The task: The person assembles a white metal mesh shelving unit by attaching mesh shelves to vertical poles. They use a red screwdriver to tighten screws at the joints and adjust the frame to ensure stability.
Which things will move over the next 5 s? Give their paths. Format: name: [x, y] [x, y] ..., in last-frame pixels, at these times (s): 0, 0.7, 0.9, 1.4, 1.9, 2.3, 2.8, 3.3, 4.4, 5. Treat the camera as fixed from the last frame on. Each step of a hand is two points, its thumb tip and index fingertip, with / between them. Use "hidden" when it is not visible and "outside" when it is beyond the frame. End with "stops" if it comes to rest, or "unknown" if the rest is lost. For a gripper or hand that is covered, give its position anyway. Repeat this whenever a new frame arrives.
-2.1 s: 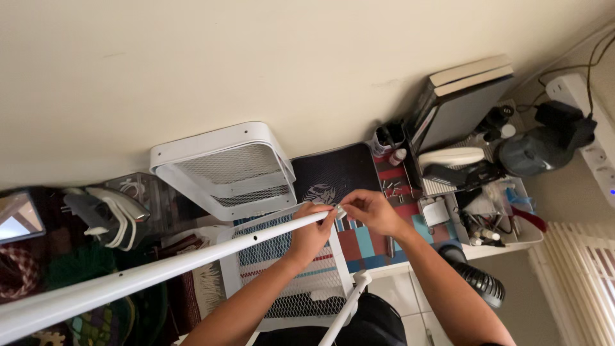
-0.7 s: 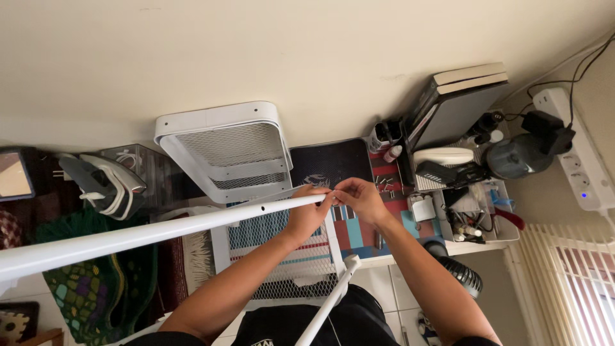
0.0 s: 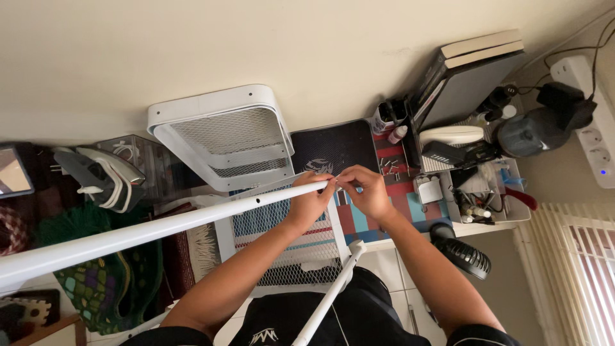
white U-shaped metal pole: [171, 226] [171, 228] [170, 225] [170, 226] [167, 224] [164, 223] [164, 224] [163, 227] [161, 217] [155, 211]
left hand: [336, 182]/[332, 179] [336, 182]/[332, 180] [335, 181]/[333, 179] [329, 184]/[328, 182] [332, 186]/[333, 185] [326, 175]/[325, 175] [325, 176]/[324, 175] [323, 175]/[322, 175] [322, 170]/[321, 171] [323, 169]/[324, 171]
right hand: [341, 183]/[341, 180] [346, 182]/[346, 180] [340, 183]/[339, 180] [337, 183]/[336, 180] [345, 188]/[341, 180] [331, 177]/[329, 170] [335, 178]/[331, 174] [328, 175]/[328, 173] [330, 171]/[332, 170] [330, 173]/[334, 173]

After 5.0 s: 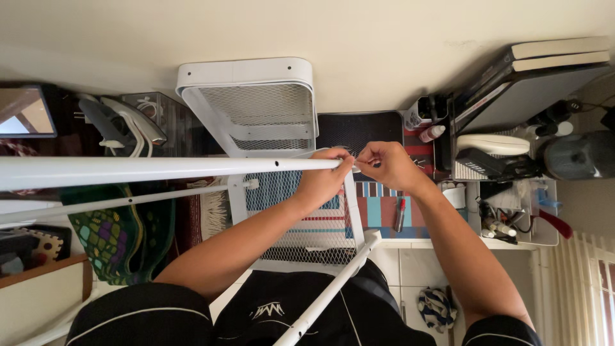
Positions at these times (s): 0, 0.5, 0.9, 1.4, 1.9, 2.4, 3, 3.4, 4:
white U-shaped metal pole: [178, 168] [182, 181] [186, 140] [189, 116] [216, 81] [237, 80] [225, 87] [215, 90] [176, 155]
left hand: [354, 159]/[354, 162] [354, 158]/[354, 161] [359, 154]/[359, 156] [359, 149]/[360, 153] [357, 145]/[357, 147] [353, 143]/[352, 145] [354, 142]/[354, 147] [355, 142]/[353, 147] [349, 146]/[351, 149]
right hand: [358, 165]/[363, 166] [358, 163]/[363, 164] [363, 162]/[365, 159] [363, 157]/[363, 157] [361, 153]/[362, 153] [358, 154]/[359, 155] [357, 150]/[358, 150] [355, 149]/[356, 151] [351, 154]/[349, 148]

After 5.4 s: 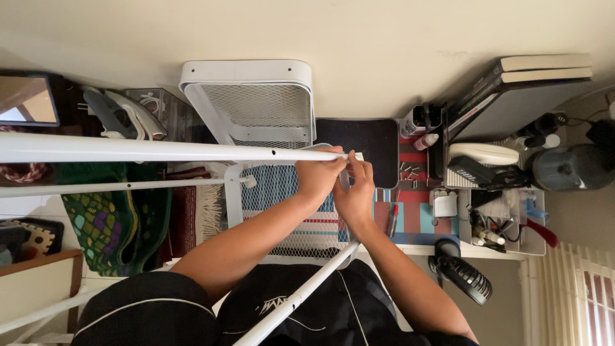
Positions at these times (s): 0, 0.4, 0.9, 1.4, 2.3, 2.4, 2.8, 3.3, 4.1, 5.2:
white mesh shelf basket: [290, 206] [292, 217] [292, 224] [293, 215] [283, 212] [284, 211] [297, 219] [301, 213] [296, 213] [293, 213]
white U-shaped metal pole: [183, 151] [182, 153] [182, 167] [190, 162] [208, 177] [206, 182] [201, 188] [199, 186] [195, 176] [191, 176]
left hand: [343, 159]/[341, 152] [328, 157]/[330, 154] [340, 182]/[342, 173] [335, 192]/[334, 190] [337, 188]/[334, 174] [340, 188]/[332, 174] [342, 183]/[360, 175] [351, 180]/[361, 177] [340, 174]/[362, 171] [356, 161]/[357, 158]
right hand: [335, 175]/[352, 150] [341, 179]/[357, 155] [340, 190]/[357, 160] [342, 191]/[357, 161] [354, 179]/[348, 170] [354, 180]/[348, 172] [364, 188]/[356, 176] [364, 200]/[363, 194] [381, 165]/[377, 163] [352, 179]/[361, 166]

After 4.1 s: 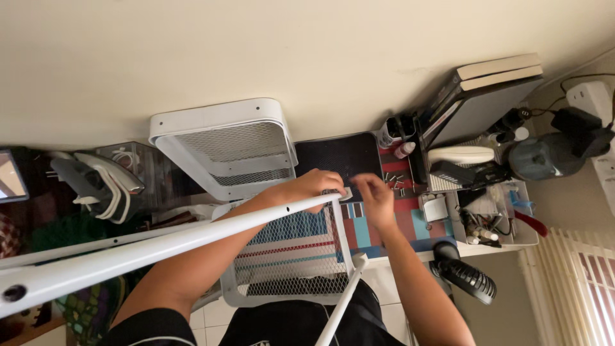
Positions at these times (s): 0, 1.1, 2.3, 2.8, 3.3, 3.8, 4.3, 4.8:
left hand: [322, 203]/[343, 196] [334, 186]/[335, 182] [331, 193]/[334, 192] stops
right hand: [360, 182]/[356, 181] [335, 206]/[340, 191] [335, 218]/[344, 191] stops

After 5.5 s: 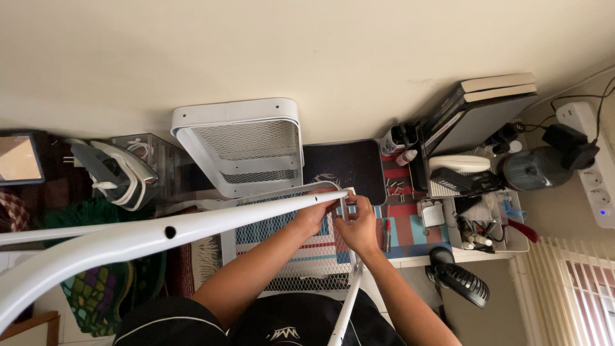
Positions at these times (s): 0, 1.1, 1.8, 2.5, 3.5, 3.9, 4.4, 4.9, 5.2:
left hand: [337, 194]/[338, 192] [333, 193]/[330, 188] [340, 194]/[339, 198] [325, 191]/[325, 190] [337, 194]/[334, 192] [338, 197]/[329, 194] [334, 194]/[335, 197] [339, 196]/[341, 198] [339, 194]/[341, 192]

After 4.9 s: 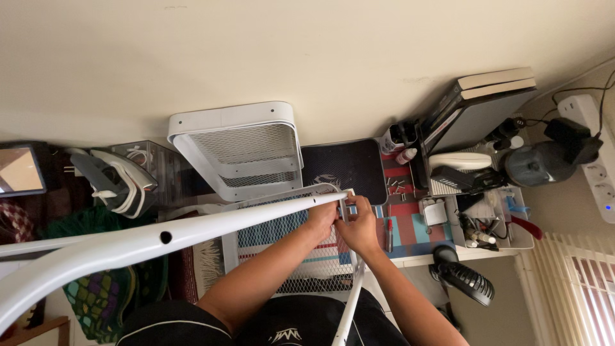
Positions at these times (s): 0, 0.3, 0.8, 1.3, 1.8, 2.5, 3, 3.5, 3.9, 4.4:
white mesh shelf basket: [288, 243] [289, 244] [289, 244] [288, 244] [287, 241] [298, 239] [296, 239] [298, 241] [307, 248] [312, 250]
white U-shaped metal pole: [190, 230] [195, 228] [195, 230] [196, 230] [224, 233] [263, 249] [252, 185] [236, 214] [234, 193] [234, 201]
left hand: [340, 196]/[342, 199] [340, 195]/[342, 193] [339, 194]/[341, 198] [340, 198]/[343, 196] [334, 204]/[340, 203] [370, 290]/[369, 267] [350, 285]/[359, 280] [351, 270]/[357, 275] [354, 275]/[363, 277] [355, 284]/[363, 284]
right hand: [338, 218]/[349, 198] [336, 218]/[349, 198] [338, 219]/[347, 199] [338, 218]/[347, 198] [337, 215]/[347, 196] [338, 221]/[346, 202] [339, 223]/[346, 200] [360, 224]/[365, 210] [344, 284]/[348, 266] [354, 273]/[354, 259]

